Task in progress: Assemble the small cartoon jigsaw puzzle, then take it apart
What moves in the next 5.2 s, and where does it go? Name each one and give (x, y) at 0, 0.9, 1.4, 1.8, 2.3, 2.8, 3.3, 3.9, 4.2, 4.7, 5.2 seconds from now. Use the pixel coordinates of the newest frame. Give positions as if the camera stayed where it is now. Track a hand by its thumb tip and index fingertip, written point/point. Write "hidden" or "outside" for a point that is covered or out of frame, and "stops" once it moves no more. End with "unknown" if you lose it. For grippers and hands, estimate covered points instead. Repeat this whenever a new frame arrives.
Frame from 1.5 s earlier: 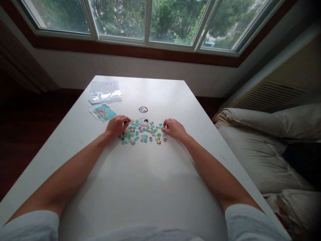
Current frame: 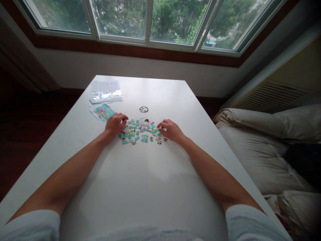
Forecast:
right hand: (160, 129)/(158, 129) (160, 131)/(157, 130) (160, 130)/(156, 130) (160, 130)/(157, 130) (160, 131)/(156, 129) (159, 131)/(156, 129) (158, 130)/(158, 130) (168, 123)/(168, 122) (168, 124)/(168, 124) (166, 125)/(165, 126) (154, 136)/(153, 136)

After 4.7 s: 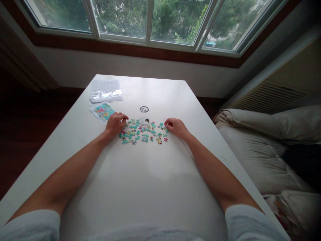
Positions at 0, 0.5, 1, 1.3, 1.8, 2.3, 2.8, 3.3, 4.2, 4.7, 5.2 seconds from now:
teal and yellow puzzle piece: (158, 139) hidden hidden hidden hidden (156, 134) (156, 133) (151, 134) (144, 149) stops
right hand: (166, 125)/(165, 126) (155, 136)/(154, 136) (156, 135)/(154, 132) (157, 134)/(154, 130) (157, 135)/(155, 135) (157, 134)/(156, 134) (158, 134)/(155, 134) (152, 136)/(150, 135) (151, 137)/(154, 135) (155, 136)/(153, 134) (154, 138)/(152, 134)

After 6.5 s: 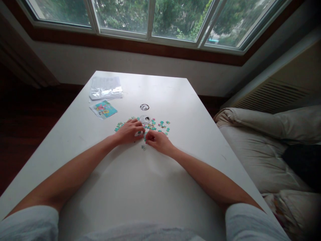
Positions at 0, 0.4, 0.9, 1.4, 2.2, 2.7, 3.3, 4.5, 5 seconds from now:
teal and yellow puzzle piece: (144, 147) (144, 147) (144, 147) (144, 147) (144, 147) (143, 147) (142, 149) (140, 152) (140, 152)
left hand: (143, 135)/(144, 134) (143, 135)/(144, 133) (143, 136)/(145, 133) (144, 136)/(145, 133) (146, 137)/(145, 133) (144, 136)/(145, 132) (144, 136)/(144, 131) (134, 128)/(136, 129) (132, 141)/(138, 139)
right hand: (148, 142)/(147, 141) (149, 139)/(148, 139) (147, 142)/(147, 141) (147, 140)/(147, 140) (151, 137)/(150, 138) (145, 152)/(148, 149) (146, 149)/(146, 149) (146, 145)/(144, 145) (148, 139)/(148, 140)

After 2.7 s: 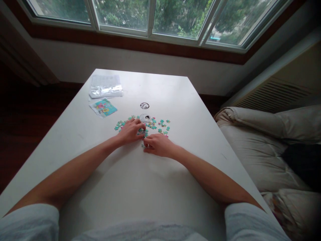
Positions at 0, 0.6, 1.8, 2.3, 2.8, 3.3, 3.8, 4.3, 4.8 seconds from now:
teal and yellow puzzle piece: (143, 146) (142, 148) (140, 153) stops
teal patterned puzzle piece: hidden hidden (134, 138) (135, 140) (138, 144) (138, 143) (141, 145) stops
left hand: (144, 135)/(145, 131) (144, 135)/(144, 130) (134, 127)/(136, 127) (133, 140)/(138, 138) (136, 144)/(135, 143) (134, 144)/(138, 145) (139, 136)/(134, 139) (139, 132)/(136, 134) (140, 130)/(139, 132)
right hand: (145, 150)/(148, 148) (146, 148)/(147, 148) (146, 144)/(144, 144) (148, 138)/(148, 139) (151, 141)/(149, 142) (152, 138)/(150, 139) (149, 139)/(148, 140) (144, 145)/(143, 145) (143, 147)/(144, 146)

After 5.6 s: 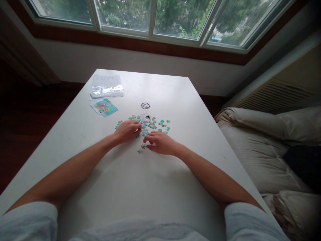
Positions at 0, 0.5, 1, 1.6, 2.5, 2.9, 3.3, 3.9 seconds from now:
left hand: (140, 130)/(139, 132) (141, 130)/(140, 132) (141, 130)/(142, 131) (144, 134)/(144, 132) stops

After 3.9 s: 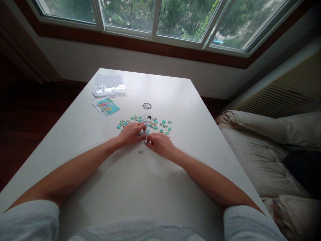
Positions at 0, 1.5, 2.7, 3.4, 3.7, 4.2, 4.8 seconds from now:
left hand: (146, 135)/(145, 132) (146, 139)/(142, 136) (145, 139)/(139, 136) stops
right hand: (148, 144)/(149, 143) (148, 143)/(148, 143) (144, 151)/(147, 151) stops

